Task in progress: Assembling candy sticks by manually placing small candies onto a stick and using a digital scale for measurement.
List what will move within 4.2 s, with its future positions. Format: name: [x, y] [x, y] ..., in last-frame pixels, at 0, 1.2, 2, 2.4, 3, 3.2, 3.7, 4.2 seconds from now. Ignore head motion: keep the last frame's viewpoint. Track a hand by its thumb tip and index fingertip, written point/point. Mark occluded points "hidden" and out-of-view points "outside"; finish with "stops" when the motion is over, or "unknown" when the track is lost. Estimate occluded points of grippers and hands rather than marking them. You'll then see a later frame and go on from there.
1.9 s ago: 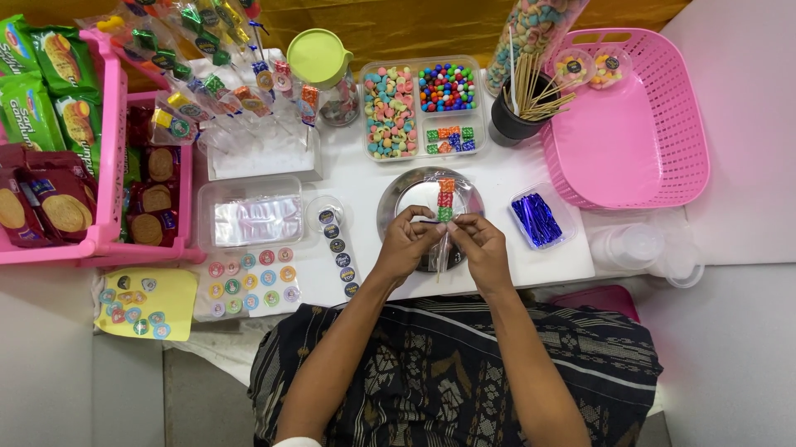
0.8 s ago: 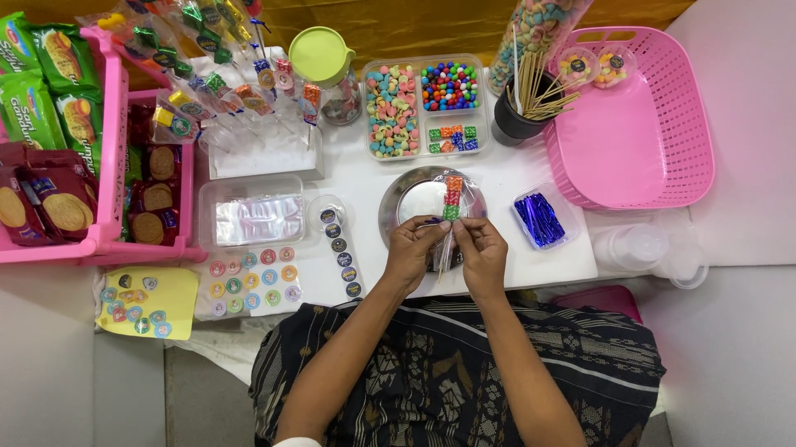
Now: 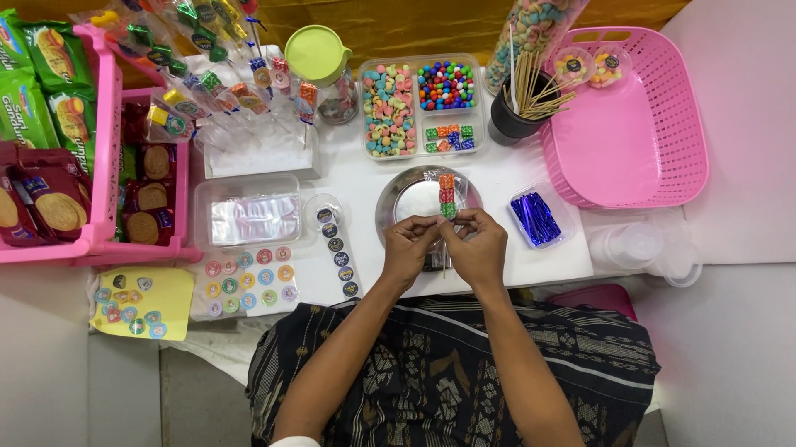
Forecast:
right hand: [440, 222]/[452, 222] [457, 223]/[456, 215] stops

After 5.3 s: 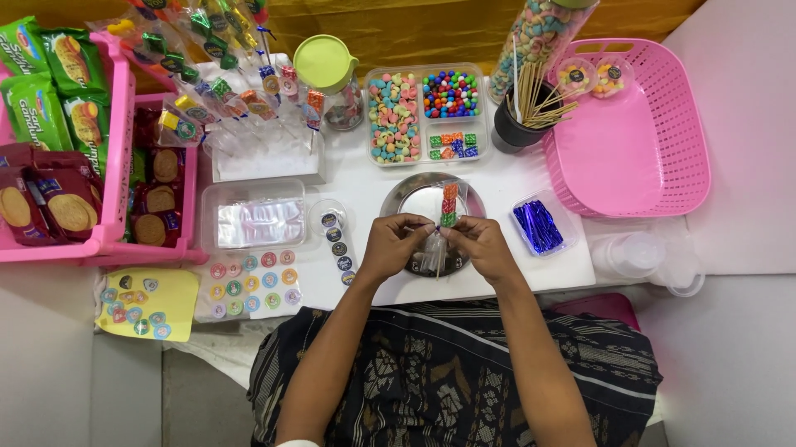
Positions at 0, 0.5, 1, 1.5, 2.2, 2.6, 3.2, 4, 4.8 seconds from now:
wrapped candy stick with orange, red and green candies: [446, 221] [445, 211] [439, 211] [439, 217] [429, 218] [430, 214] [423, 207] [435, 218] [437, 218]
blue metallic twist tie: [439, 228] [430, 215] [429, 212] [435, 223] [433, 224] [435, 219] [428, 214] [437, 227] [438, 225]
left hand: [430, 231]/[432, 224] [427, 218]/[413, 210] [426, 220]/[427, 215] [428, 227]/[430, 222] [433, 229]/[429, 226] [436, 225]/[429, 224] [429, 217]/[428, 218] [433, 232]/[432, 222] [434, 229]/[435, 228]
right hand: [444, 231]/[443, 233] [440, 218]/[440, 220] [435, 220]/[437, 224] [435, 227]/[439, 217] [438, 229]/[439, 226] [443, 220]/[442, 217] [432, 227]/[430, 221] [440, 230]/[440, 222] [442, 227]/[443, 222]

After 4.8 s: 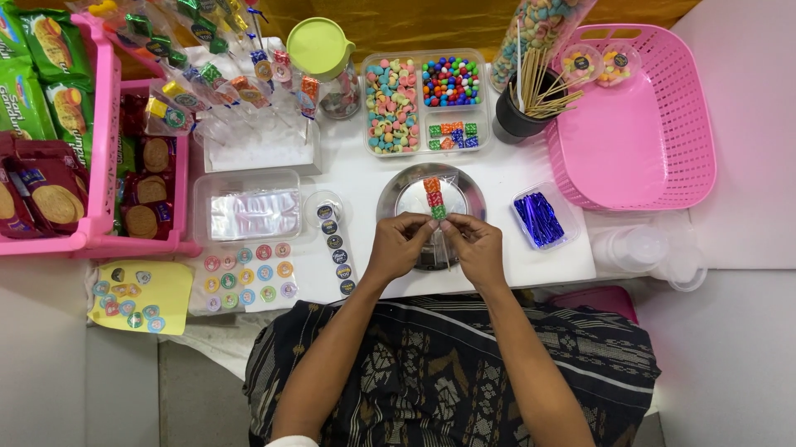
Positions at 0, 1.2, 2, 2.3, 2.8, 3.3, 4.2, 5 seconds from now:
wrapped candy stick with orange, red and green candies: [438, 214] [421, 209] stops
left hand: [435, 225]/[437, 224] [432, 214]/[422, 216] [432, 209]/[417, 211] [436, 213]/[422, 216] [444, 210]/[428, 218] [440, 215]/[428, 217] [437, 211]/[425, 214] [438, 210]/[424, 212]
right hand: [443, 223]/[445, 218] [465, 229]/[475, 225] [438, 237]/[449, 212] [435, 230]/[441, 219] [438, 223]/[440, 227] [437, 226]/[441, 229] [427, 234]/[438, 225] [432, 231]/[439, 223]

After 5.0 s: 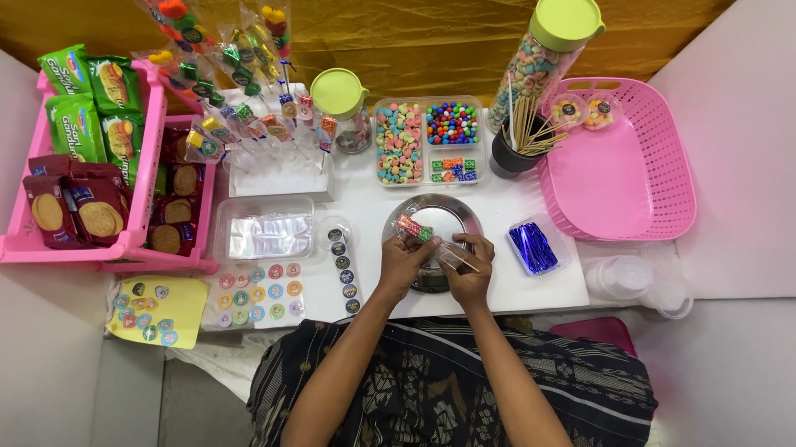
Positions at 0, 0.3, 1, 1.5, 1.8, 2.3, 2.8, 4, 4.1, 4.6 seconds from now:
wrapped candy stick with orange, red and green candies: [428, 236] [428, 235] [431, 232] [431, 231] [426, 230] [414, 223] [425, 229] [437, 240] stops
blue metallic twist tie: [435, 240] [436, 240] [438, 237] [438, 236] [433, 235] [421, 229] [432, 235] [442, 247] stops
left hand: [442, 236]/[429, 237] [442, 237]/[430, 237] [438, 236]/[432, 233] [437, 234]/[430, 237] [430, 230]/[425, 233] [423, 226]/[418, 224] [437, 235]/[426, 234] [356, 249]/[345, 239] [317, 266]/[311, 259] [192, 314]/[171, 310]
right hand: [436, 255]/[443, 248] [441, 253]/[443, 252] [437, 253]/[446, 245] [446, 252]/[448, 248] [483, 257]/[461, 258] [470, 256]/[462, 255] [454, 249]/[469, 257] [490, 273]/[490, 258] [495, 269]/[492, 261] [488, 269]/[487, 266]

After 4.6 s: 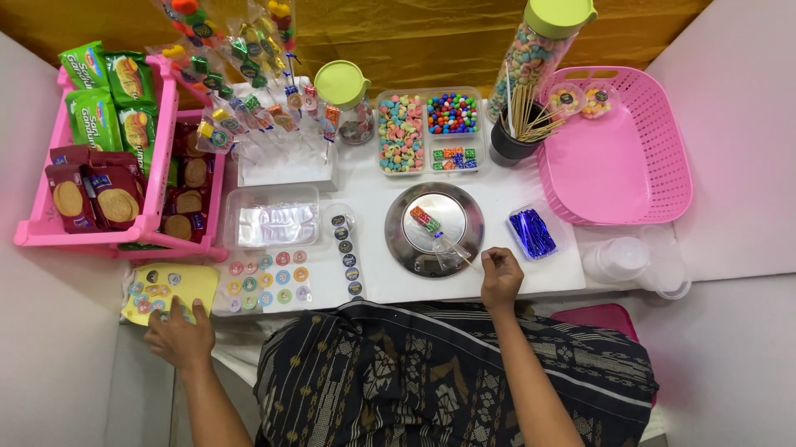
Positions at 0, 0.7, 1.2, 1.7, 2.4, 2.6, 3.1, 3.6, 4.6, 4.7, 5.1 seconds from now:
blue metallic twist tie: [438, 235] [438, 235] [438, 235] [438, 235] [439, 236] [439, 236] [438, 241] [440, 243] [445, 248] stops
round light blue sticker: [179, 315] [179, 315] [176, 305] [216, 263] [418, 212] [431, 208] [429, 210] [434, 209] [432, 220] stops
left hand: [197, 302]/[177, 298] [182, 312]/[183, 305] [182, 303]/[180, 302] [215, 265]/[201, 261] [423, 219]/[414, 213] [413, 226]/[412, 233] [423, 223]/[420, 224] [428, 224]/[422, 208] [430, 225]/[427, 216] [432, 227]/[430, 215] [434, 233]/[431, 217]
right hand: [484, 257]/[483, 255] [485, 257]/[485, 255] [485, 258]/[485, 256] [488, 254]/[487, 256] [429, 224]/[427, 216] [442, 218]/[441, 214] [444, 223]/[439, 210] [447, 208]/[450, 204] [444, 219]/[451, 204] [437, 222]/[442, 216] [436, 219]/[442, 220]

